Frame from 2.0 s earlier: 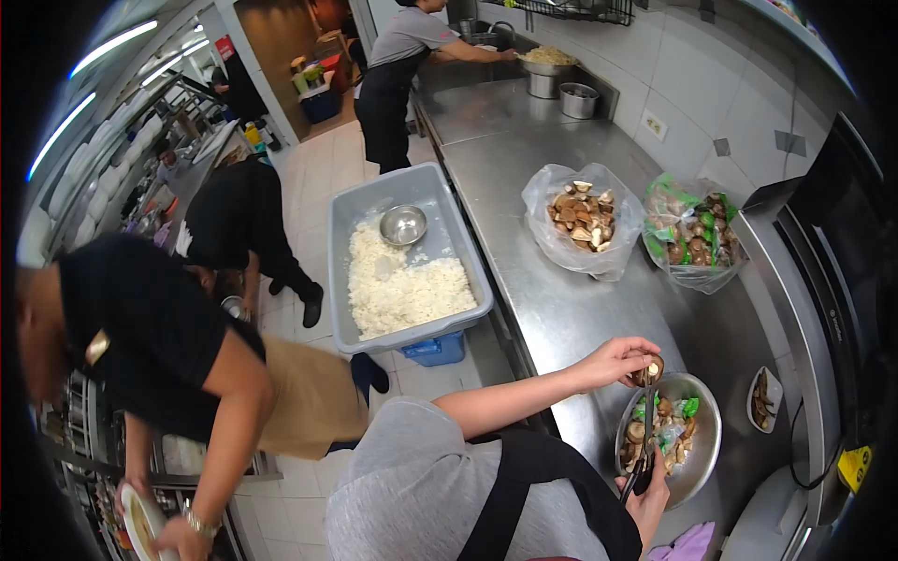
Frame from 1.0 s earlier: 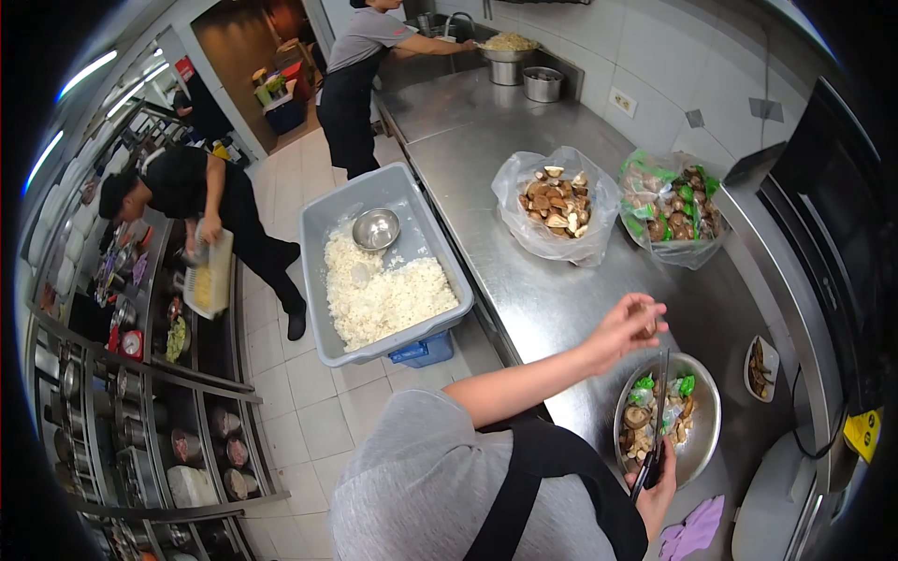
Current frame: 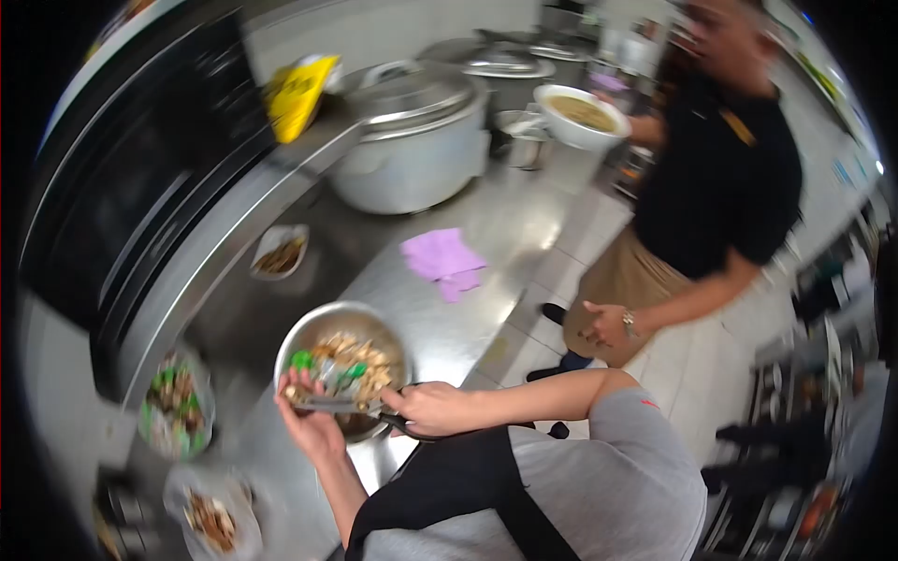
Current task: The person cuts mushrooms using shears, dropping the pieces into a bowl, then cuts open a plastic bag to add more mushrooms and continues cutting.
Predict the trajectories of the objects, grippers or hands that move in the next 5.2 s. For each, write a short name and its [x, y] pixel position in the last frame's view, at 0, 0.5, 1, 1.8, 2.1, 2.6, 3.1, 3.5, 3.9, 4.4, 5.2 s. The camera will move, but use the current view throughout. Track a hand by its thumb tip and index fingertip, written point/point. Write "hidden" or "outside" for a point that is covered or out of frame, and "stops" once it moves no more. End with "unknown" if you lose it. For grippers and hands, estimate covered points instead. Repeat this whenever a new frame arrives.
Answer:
black-handled kitchen shears: [365, 407] [398, 410] [405, 411] [373, 417] [378, 410] [374, 413] [360, 482] [373, 539] [353, 511] [380, 439] [400, 393]
brown shiitake mushroom: [296, 394] [332, 383] [306, 393] [301, 387] [310, 384] [305, 446] [304, 496] [342, 558] [319, 533] hidden hidden
left hand: [273, 400]/[282, 376] [308, 377]/[318, 360] [291, 395]/[297, 373] [294, 397]/[286, 385] [306, 396]/[296, 386] [300, 406]/[291, 398] [280, 511]/[278, 490] outside/[312, 554] [296, 544]/[293, 528] [190, 505]/[188, 501] [183, 555]/[170, 558]
right hand: [395, 433]/[391, 396] [412, 438]/[415, 416] [419, 438]/[407, 413] [393, 445]/[377, 413] [395, 439]/[383, 406] [393, 444]/[375, 416] [388, 493]/[365, 478] [404, 542]/[385, 524] [384, 523]/[371, 503] [413, 463]/[396, 439] [403, 417]/[403, 389]

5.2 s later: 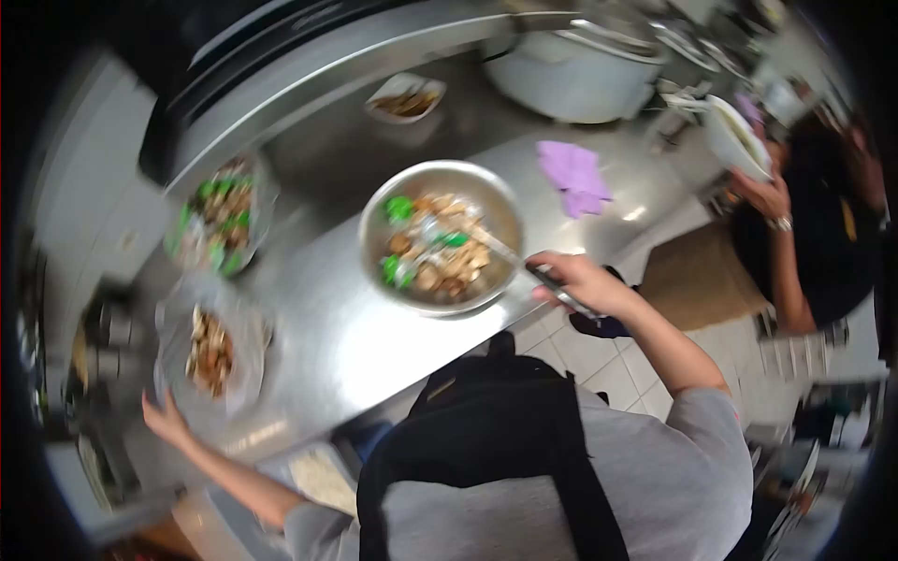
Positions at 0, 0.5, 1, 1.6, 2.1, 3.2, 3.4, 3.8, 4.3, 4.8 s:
black-handled kitchen shears: [530, 271] [512, 282] [497, 271] [484, 249] [494, 262] [501, 248] [502, 265] [488, 267] stops
brown shiitake mushroom: [428, 276] [428, 276] [404, 221] [404, 236] [426, 240] [391, 230] [394, 222] [413, 214] [425, 226] [375, 261]
left hand: [161, 389]/[144, 390] [407, 277]/[416, 253] [398, 207]/[406, 198] [392, 207]/[418, 199] [413, 212]/[439, 210] [374, 221]/[396, 200] [374, 213]/[388, 201] [401, 219]/[388, 209] [409, 229]/[407, 222] [323, 256]/[355, 237]
right hand: [529, 296]/[528, 269] [523, 317]/[518, 294] [515, 316]/[516, 261] [521, 279]/[501, 224] [528, 294]/[514, 249] [554, 256]/[496, 281] [540, 281]/[505, 280] [507, 303]/[491, 268] [502, 303]/[489, 269] [512, 306]/[495, 276]

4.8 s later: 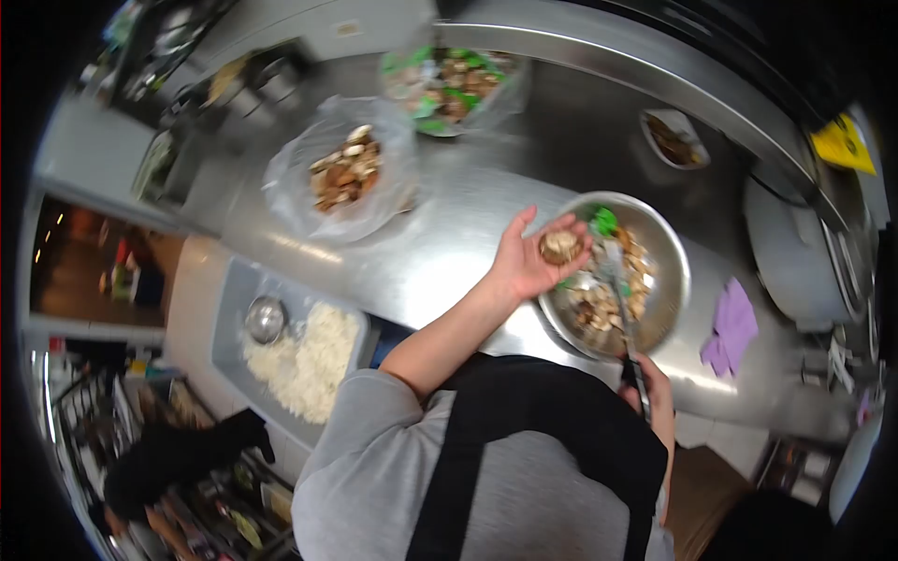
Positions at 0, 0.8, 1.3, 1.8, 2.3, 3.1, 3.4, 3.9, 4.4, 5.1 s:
black-handled kitchen shears: [627, 348] [670, 297] [617, 320] [613, 312] [640, 324] [657, 327] [663, 337] [646, 275] [584, 297] [589, 314]
small brown shiitake mushroom: hidden hidden [565, 227] [579, 234] [584, 239] hidden hidden hidden hidden hidden
large brown shiitake mushroom: [627, 234] [627, 234] [627, 234] [627, 234] [627, 234] [615, 218] [611, 212] [550, 230] [501, 234] [515, 241]
left hand: [525, 202]/[563, 214] [581, 306]/[592, 299] [546, 219]/[557, 210] [568, 241]/[567, 222] [570, 236]/[571, 220] [612, 237]/[622, 232] [601, 219]/[613, 204] [537, 222]/[541, 210] [477, 230]/[492, 208] [505, 239]/[507, 227]
right hand: [618, 389]/[626, 352] [653, 324]/[670, 297] [608, 369]/[635, 326] [609, 360]/[636, 318] [634, 362]/[628, 339] [660, 361]/[648, 333] [651, 372]/[658, 339] [641, 305]/[662, 274] [586, 350]/[609, 288] [591, 348]/[598, 305]

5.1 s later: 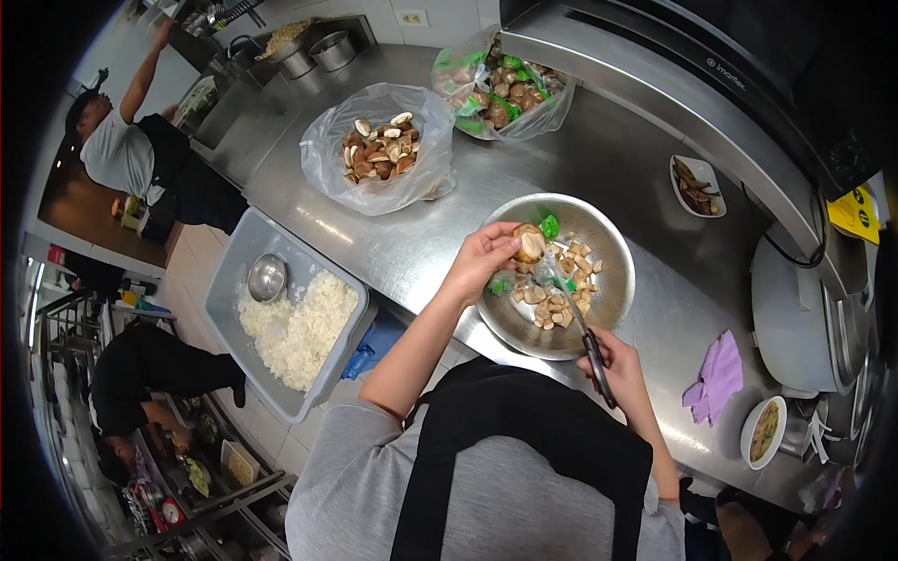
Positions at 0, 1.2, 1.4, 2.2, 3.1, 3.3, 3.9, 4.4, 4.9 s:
black-handled kitchen shears: [584, 328] [594, 328] [579, 346] [606, 343] [595, 337] [618, 330] [619, 327] [607, 342] [601, 311]
large brown shiitake mushroom: [528, 244] [574, 257] [537, 270] hidden hidden hidden hidden hidden hidden
small brown shiitake mushroom: hidden hidden hidden hidden [554, 260] [519, 242] hidden hidden hidden
left hand: [518, 240]/[522, 230] [543, 235]/[552, 220] [511, 224]/[550, 233] [521, 248]/[534, 239] [545, 250]/[548, 239] [507, 229]/[515, 218] [486, 128]/[487, 115] [471, 96]/[476, 83] [475, 83]/[473, 61]
right hand: [579, 361]/[593, 322] [584, 367]/[594, 334] [573, 379]/[582, 347] [593, 379]/[607, 345] [591, 365]/[607, 334] [609, 368]/[604, 350] [610, 366]/[618, 342] [594, 383]/[614, 359] [602, 360]/[624, 323]

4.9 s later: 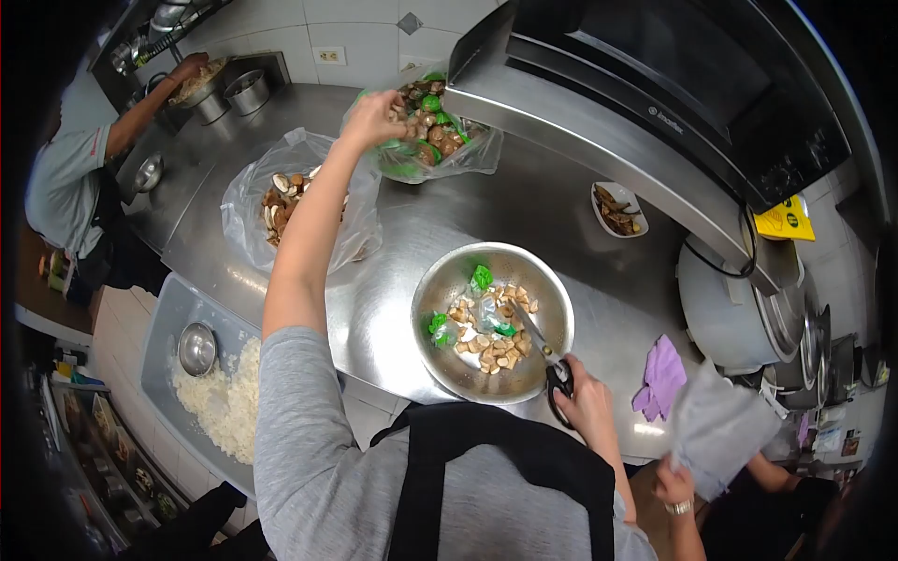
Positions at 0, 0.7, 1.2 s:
green and clear mushroom packet: [391, 123] [416, 171] [494, 301]
left hand: [401, 132]/[398, 107] [384, 165]/[392, 160] [452, 305]/[483, 302]
right hand: [555, 395]/[570, 358] [561, 382]/[578, 349] [533, 328]/[559, 266]

